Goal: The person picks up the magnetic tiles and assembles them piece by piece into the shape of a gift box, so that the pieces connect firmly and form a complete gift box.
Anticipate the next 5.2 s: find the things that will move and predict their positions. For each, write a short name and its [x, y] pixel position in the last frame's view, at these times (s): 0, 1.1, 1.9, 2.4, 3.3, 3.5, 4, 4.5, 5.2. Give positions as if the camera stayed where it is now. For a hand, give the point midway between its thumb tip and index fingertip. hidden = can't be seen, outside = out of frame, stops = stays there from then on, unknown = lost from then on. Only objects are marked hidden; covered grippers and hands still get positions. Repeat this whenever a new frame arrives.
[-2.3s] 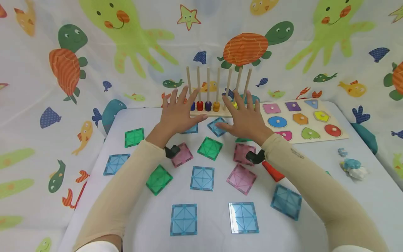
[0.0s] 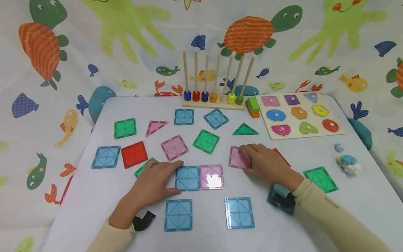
pink square magnetic tile: [240, 157] [235, 177] stops
red square magnetic tile: [281, 157] [273, 160] [258, 174] stops
green square magnetic tile: [206, 141] [206, 141] [206, 141] [206, 141] [228, 148] [246, 150] [255, 153] stops
blue square magnetic tile: [282, 197] [282, 197] [282, 197] [282, 197] [282, 197] [282, 197] [282, 197] [282, 197] [286, 206]
right hand: [240, 161] [269, 160] [250, 176] [245, 161] [224, 153] [241, 156] [250, 160] [249, 164] [278, 207]

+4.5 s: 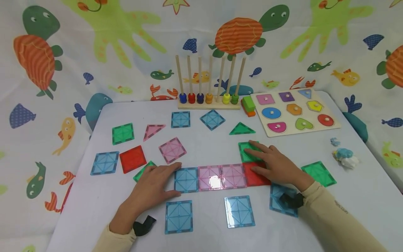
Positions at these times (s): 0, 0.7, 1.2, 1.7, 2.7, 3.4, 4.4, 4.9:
blue square magnetic tile: [284, 201] [284, 202] [234, 151] [229, 155] stops
pink square magnetic tile: [172, 150] [172, 150] [172, 150] [172, 150] [184, 147] [208, 157] stops
green square magnetic tile: [145, 172] [145, 172] [145, 172] [145, 172] [145, 172] [145, 172] [153, 184] [170, 156]
left hand: [176, 181] [177, 181] [176, 182] [176, 181] [178, 166] [196, 173] [156, 182] [172, 155]
right hand: [246, 162] [276, 203] [231, 154] [222, 155] [254, 173] stops

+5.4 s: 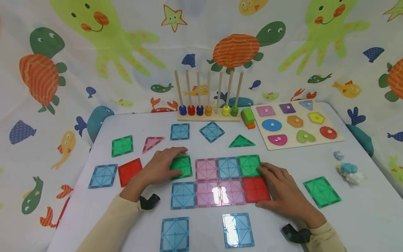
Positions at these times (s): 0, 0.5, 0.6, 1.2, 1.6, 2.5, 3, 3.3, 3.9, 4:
blue square magnetic tile: [183, 195] [183, 195] [183, 195] [183, 195] [183, 195] [183, 195] [181, 198] [171, 210] stops
pink square magnetic tile: [208, 194] [208, 194] [208, 194] [208, 194] [208, 194] [208, 194] [206, 195] [197, 207] stops
pink square magnetic tile: [232, 192] [232, 192] [232, 192] [232, 192] [232, 192] [232, 192] [230, 193] [223, 205] stops
red square magnetic tile: [256, 189] [256, 189] [256, 189] [256, 189] [256, 189] [256, 189] [255, 191] [248, 203] stops
green square magnetic tile: [250, 165] [250, 165] [250, 165] [250, 165] [250, 165] [250, 165] [248, 167] [242, 177] [239, 181] [239, 181]
blue square magnetic tile: [228, 167] [228, 167] [228, 167] [228, 167] [228, 167] [228, 167] [226, 169] [219, 179] stops
pink square magnetic tile: [207, 169] [207, 169] [207, 169] [207, 169] [207, 169] [207, 169] [204, 171] [196, 181] stops
green square magnetic tile: [181, 167] [184, 171] [184, 171] [184, 170] [184, 170] [184, 170] [182, 173] [172, 183] stops
blue square magnetic tile: [174, 234] [174, 234] [174, 234] [181, 241] [204, 237] [210, 221] [209, 225] [199, 240] stops
blue square magnetic tile: [238, 230] [238, 230] [238, 230] [238, 230] [238, 230] [238, 220] [236, 222] [228, 237] stops
left hand: [182, 163] [183, 170] [179, 176] [182, 248] [204, 243] [195, 206] [174, 197] [165, 209] [162, 210] [161, 210]
right hand: [254, 187] [254, 187] [255, 187] [254, 188] [254, 187] [254, 187] [252, 192] [244, 204] [208, 136] [206, 134]

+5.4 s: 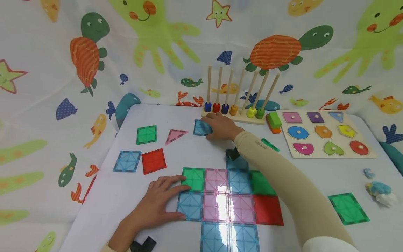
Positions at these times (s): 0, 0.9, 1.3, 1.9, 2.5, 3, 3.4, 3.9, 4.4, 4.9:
green square magnetic tile: [261, 183] [261, 183] [261, 183] [261, 183] [265, 179] [260, 177] stops
blue square magnetic tile: [203, 127] [208, 146] [212, 151] [218, 158] [218, 158] [218, 158] [218, 158] [218, 158] [221, 157] [222, 156]
left hand: [184, 203] [184, 204] [185, 203] [186, 203] [186, 202] [186, 202] [186, 202] [187, 186] [224, 157] [226, 155]
right hand: [200, 128] [205, 145] [207, 154] [253, 166] [272, 188] [260, 189] [258, 186] [262, 185] stops

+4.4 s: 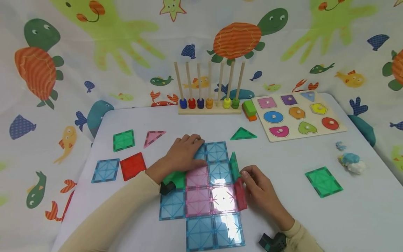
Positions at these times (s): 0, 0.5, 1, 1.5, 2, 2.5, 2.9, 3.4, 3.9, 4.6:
blue square magnetic tile: [172, 205] [172, 205] [172, 205] [172, 205] [173, 204] [182, 198] stops
green square magnetic tile: [176, 180] [176, 180] [176, 180] [176, 180] [173, 176] [182, 168] stops
blue square magnetic tile: [200, 234] [200, 234] [200, 234] [200, 234] [200, 234] [200, 234] [200, 234] [202, 233] [203, 227] [197, 215]
blue square magnetic tile: [229, 230] [229, 230] [229, 230] [229, 230] [229, 230] [229, 230] [229, 230] [229, 230] [231, 225] [227, 211]
left hand: [202, 152] [203, 150] [206, 154] [170, 169] [161, 189] [178, 182] [182, 188] [219, 236] [218, 239] [173, 182]

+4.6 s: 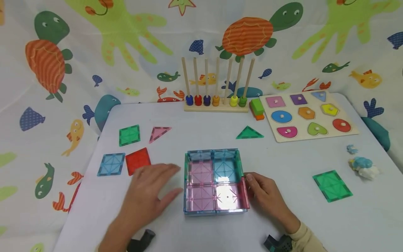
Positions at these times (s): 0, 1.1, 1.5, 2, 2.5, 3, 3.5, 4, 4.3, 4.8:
red square magnetic tile: [138, 160] [176, 159] [200, 162] stops
blue square magnetic tile: [111, 165] [111, 165] [111, 165] [111, 165] [113, 164] [129, 158] [197, 193] [198, 193] stops
left hand: [177, 180] [178, 164] [204, 166] [193, 162] [119, 163] [127, 157] [192, 197] [194, 200] [192, 198] [185, 181]

